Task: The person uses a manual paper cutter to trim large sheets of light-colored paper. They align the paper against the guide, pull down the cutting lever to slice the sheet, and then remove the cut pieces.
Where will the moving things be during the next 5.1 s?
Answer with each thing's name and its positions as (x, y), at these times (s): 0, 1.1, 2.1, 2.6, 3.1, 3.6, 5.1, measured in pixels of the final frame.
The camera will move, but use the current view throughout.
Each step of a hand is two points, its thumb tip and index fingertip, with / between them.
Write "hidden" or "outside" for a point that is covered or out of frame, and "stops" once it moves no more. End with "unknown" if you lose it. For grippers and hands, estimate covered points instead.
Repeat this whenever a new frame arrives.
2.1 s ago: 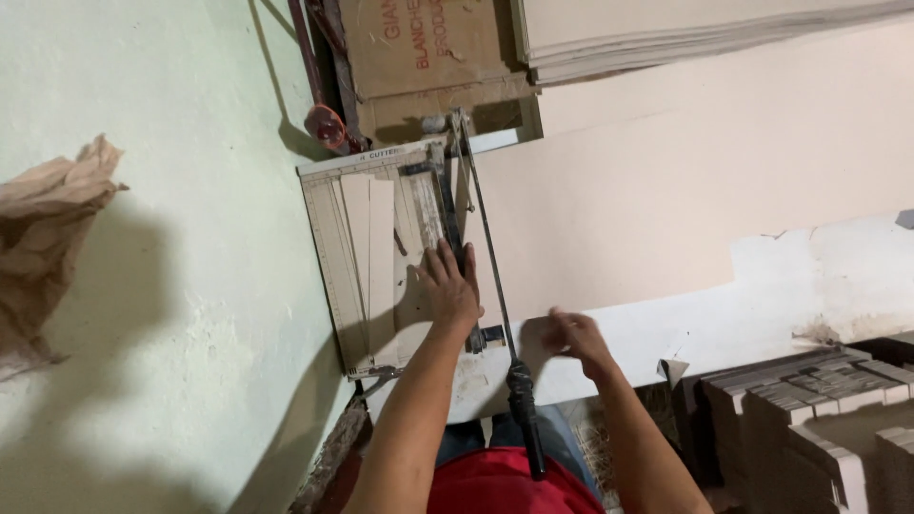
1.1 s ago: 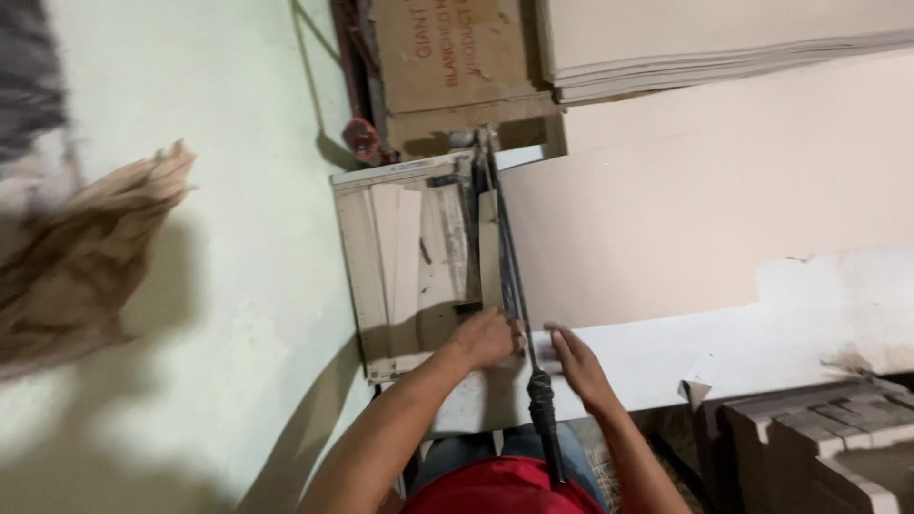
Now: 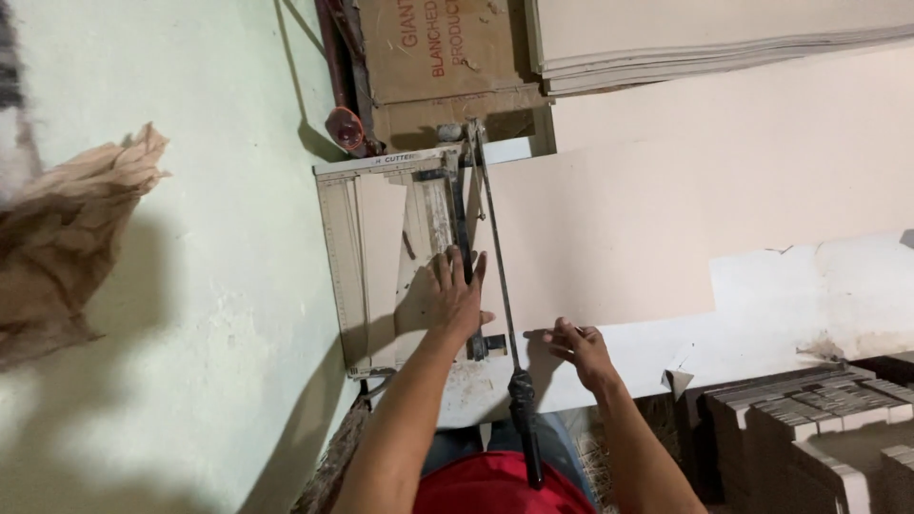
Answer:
paper cutter lever with black handle: (507, 314) (501, 284) (510, 315) (510, 304) (508, 307) (510, 317) (512, 313)
narrow beige paper strip: hidden (482, 241) (385, 254) (385, 254) (385, 254) hidden hidden
narrow beige paper strip: hidden hidden hidden hidden (489, 241) (408, 260) (404, 271)
left hand: (494, 312)/(482, 255) (475, 312)/(483, 251) (474, 308)/(469, 276) (478, 314)/(479, 253) (492, 321)/(494, 273) (429, 328)/(426, 326) (493, 313)/(503, 266)
right hand: (559, 316)/(553, 330) (503, 401)/(522, 356) (561, 324)/(552, 336) (498, 408)/(534, 350) (504, 408)/(537, 359) (606, 313)/(608, 325) (511, 415)/(541, 361)

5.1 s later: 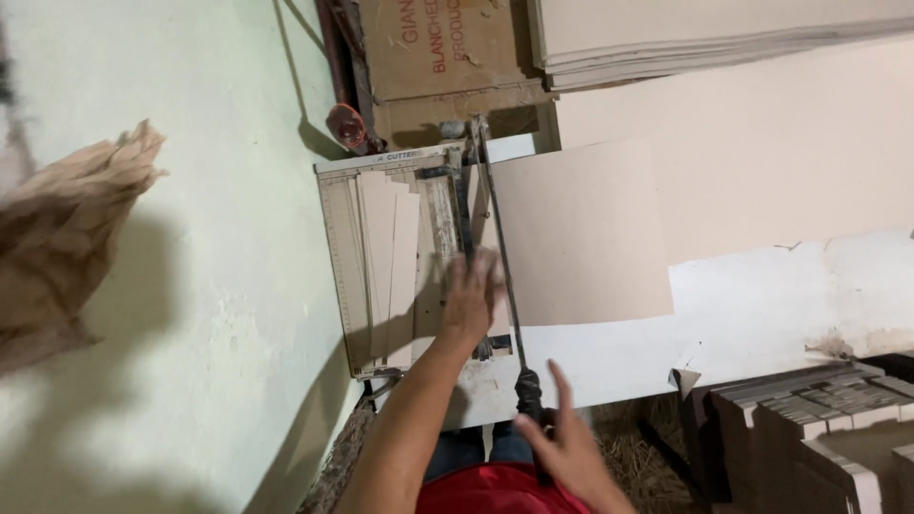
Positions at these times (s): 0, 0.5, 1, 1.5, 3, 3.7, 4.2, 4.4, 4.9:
paper cutter lever with black handle: (514, 311) (515, 314) (515, 314) (515, 314) (515, 314) (515, 314) (507, 287) (516, 305) (514, 315)
large beige paper sheet: (578, 236) (578, 236) (575, 273) (561, 240) (577, 238) (555, 241) (562, 235) (561, 234) (566, 245)
narrow beige paper strip: (490, 240) (409, 261) (399, 240) (377, 255) hidden hidden hidden hidden hidden
narrow beige paper strip: hidden hidden hidden hidden hidden hidden (492, 245) (491, 245) (383, 250)
left hand: (494, 311)/(504, 264) (423, 345)/(422, 340) (414, 253)/(375, 230) (485, 273)/(461, 253) (403, 323)/(403, 317) (495, 318)/(482, 254) (498, 318)/(485, 251) (494, 320)/(508, 269) (404, 334)/(398, 342)
right hand: (515, 414)/(544, 359) (590, 337)/(594, 336) (592, 346)/(594, 361) (568, 316)/(560, 328) (590, 309)/(592, 319) (545, 339)/(543, 346) (522, 399)/(531, 355) (516, 409)/(543, 359) (592, 314)/(591, 328)

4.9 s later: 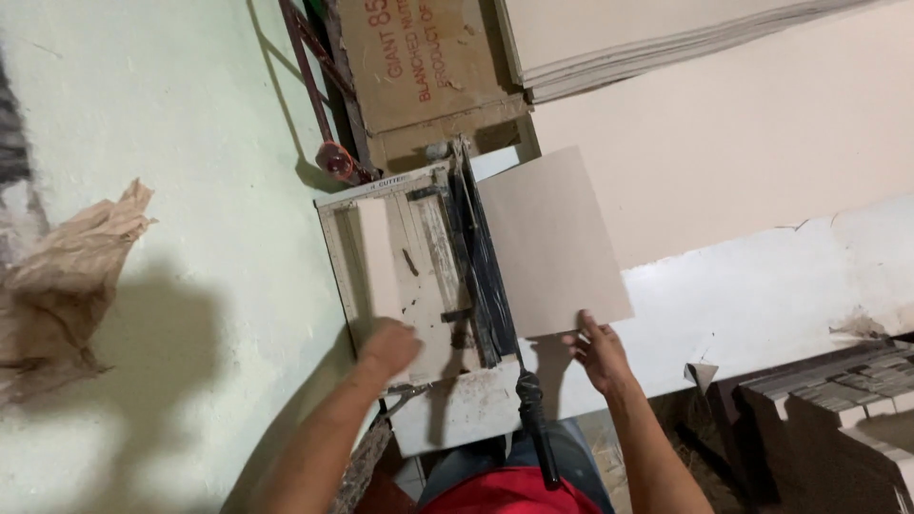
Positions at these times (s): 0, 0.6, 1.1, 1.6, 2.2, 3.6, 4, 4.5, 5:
paper cutter lever with black handle: (510, 321) (510, 321) (505, 305) (503, 288) (514, 321) (514, 321) (501, 281) (511, 321) (511, 321)
large beige paper sheet: (553, 246) (524, 245) (528, 249) (534, 241) (540, 251) (516, 249) (522, 235) (525, 249) (529, 270)
narrow beige paper strip: hidden hidden hidden (481, 254) (452, 274) (374, 268) (374, 268) (374, 268) hidden
narrow beige paper strip: hidden hidden hidden hidden hidden hidden (478, 243) (472, 266) (373, 270)
left hand: (406, 348)/(401, 356) (486, 317)/(472, 262) (489, 322)/(472, 262) (492, 319)/(472, 256) (486, 353)/(488, 354) (487, 314)/(470, 250) (489, 312)/(471, 250) (497, 345)/(490, 351) (400, 337)/(404, 337)
right hand: (585, 312)/(588, 325) (548, 317)/(543, 331) (509, 411)/(530, 362) (520, 401)/(532, 357) (563, 350)/(563, 351) (533, 358)/(541, 347) (528, 404)/(535, 355) (562, 316)/(574, 307) (565, 320)/(567, 310)

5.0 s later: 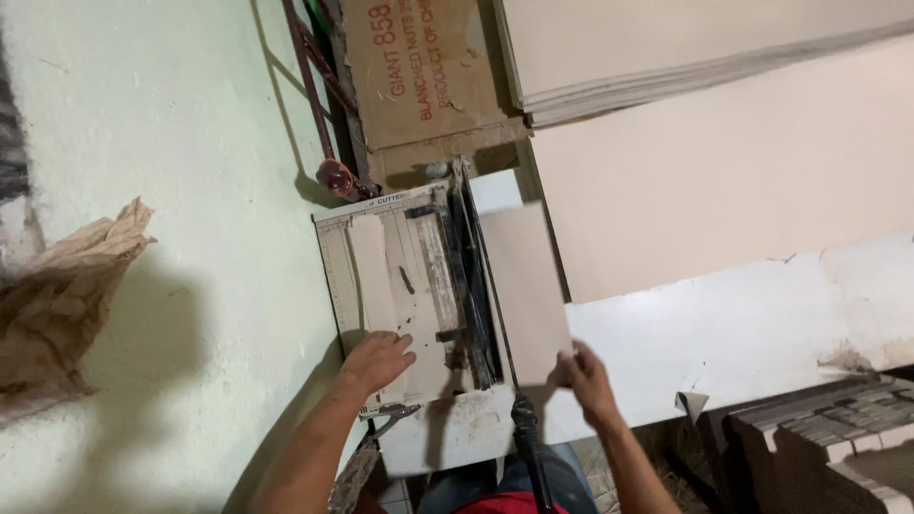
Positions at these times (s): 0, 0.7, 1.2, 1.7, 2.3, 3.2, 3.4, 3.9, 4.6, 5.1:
paper cutter lever with black handle: (507, 350) (507, 350) (500, 310) (510, 340) (510, 340) (510, 340) (510, 340) (505, 330) (510, 342) (510, 342)
large beige paper sheet: (527, 294) (505, 274) (508, 272) (518, 276) (522, 262) (502, 287) (488, 277) (493, 276) (507, 283) (504, 273)
narrow beige paper strip: hidden hidden (479, 273) (459, 296) (380, 279) (379, 286) (379, 286) (379, 286) (379, 286) hidden
narrow beige paper strip: hidden hidden hidden hidden hidden hidden hidden hidden (477, 291) (381, 287)
left hand: (396, 354)/(400, 355) (493, 335)/(472, 277) (490, 340)/(472, 275) (477, 377)/(476, 382) (422, 344)/(417, 313) (457, 330)/(450, 298) (489, 329)/(475, 279) (488, 343)/(473, 283) (505, 359)/(496, 370) (409, 360)/(414, 356)
right hand: (561, 345)/(563, 335) (539, 350)/(552, 323) (516, 420)/(524, 379) (529, 345)/(554, 326) (516, 339)/(551, 304) (529, 324)/(531, 314) (521, 313)/(518, 314) (496, 432)/(535, 371) (527, 383)/(529, 376) (516, 324)/(535, 310)

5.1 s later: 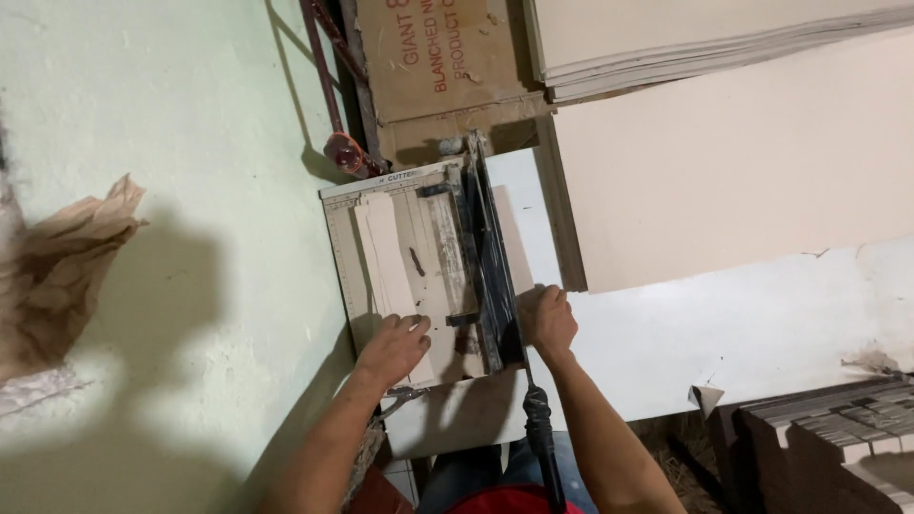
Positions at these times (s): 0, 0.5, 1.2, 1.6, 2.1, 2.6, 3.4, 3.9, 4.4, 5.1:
large beige paper sheet: (516, 261) (497, 266) (491, 260) (497, 262) (500, 274) (422, 310) (390, 261) (381, 259) hidden hidden
large beige paper sheet: (743, 164) (743, 164) (743, 164) (743, 164) (743, 164) (743, 164) (743, 164) (743, 164) (912, 157) outside
left hand: (415, 347)/(421, 344) (458, 340)/(461, 333) (495, 328)/(483, 265) (500, 327)/(486, 262) (503, 329)/(501, 273) (472, 372)/(485, 357) (422, 291)/(364, 281) (409, 291)/(356, 275) (613, 267)/(581, 237) (697, 289)/(692, 293)
right hand: (525, 313)/(546, 300) (520, 314)/(519, 292) (515, 307)/(510, 301) (504, 430)/(540, 371) (517, 429)/(543, 376) (522, 438)/(530, 387) (646, 489)/(659, 460) outside (732, 274)/(734, 282) (786, 266)/(776, 291)

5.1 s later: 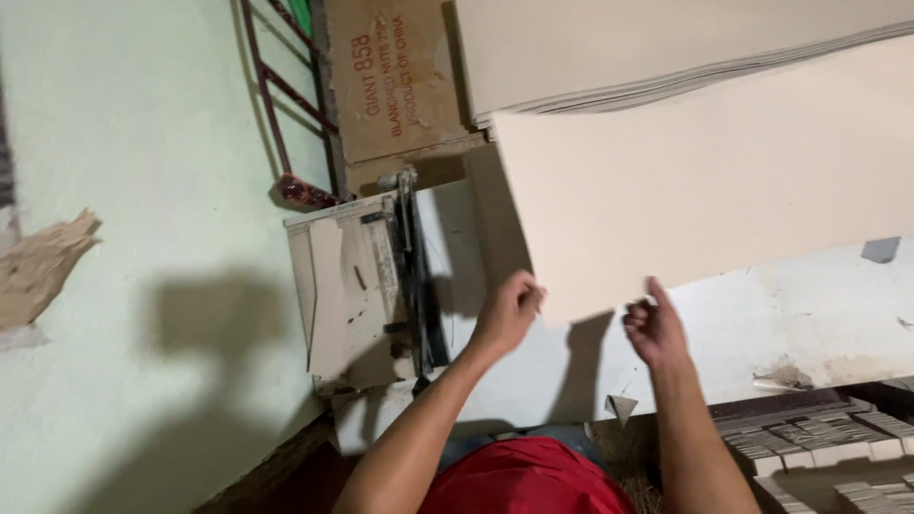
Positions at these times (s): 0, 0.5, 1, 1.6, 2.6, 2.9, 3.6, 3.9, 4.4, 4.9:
paper cutter lever with black handle: (420, 307) (420, 307) (420, 307) (420, 307) (429, 313) (404, 340) (439, 336) (439, 336) (437, 305) (445, 338)
large beige paper sheet: (721, 178) (635, 285) (596, 268) (541, 242) (529, 257) (526, 269) (552, 265) (528, 253) (547, 250) (569, 256)
narrow beige paper strip: hidden hidden hidden hidden (396, 280) (402, 287) (294, 301) stops
narrow beige paper strip: hidden hidden hidden hidden hidden hidden hidden hidden (411, 274) (387, 299)
left hand: (539, 293)/(539, 297) (351, 386)/(354, 383) (385, 382)/(387, 368) (417, 325)/(402, 280) (408, 326)/(406, 275) (418, 317)/(431, 323) (372, 335)/(376, 321) (415, 341)/(406, 286) (417, 342)/(408, 282) (408, 369)/(411, 373)
right hand: (648, 277)/(643, 301) (562, 373)/(573, 383) (519, 347)/(522, 351) (484, 341)/(491, 358) (437, 414)/(449, 374) (410, 400)/(425, 381) (488, 347)/(485, 360) (465, 336)/(474, 354) (435, 413)/(447, 376) (472, 355)/(492, 356)

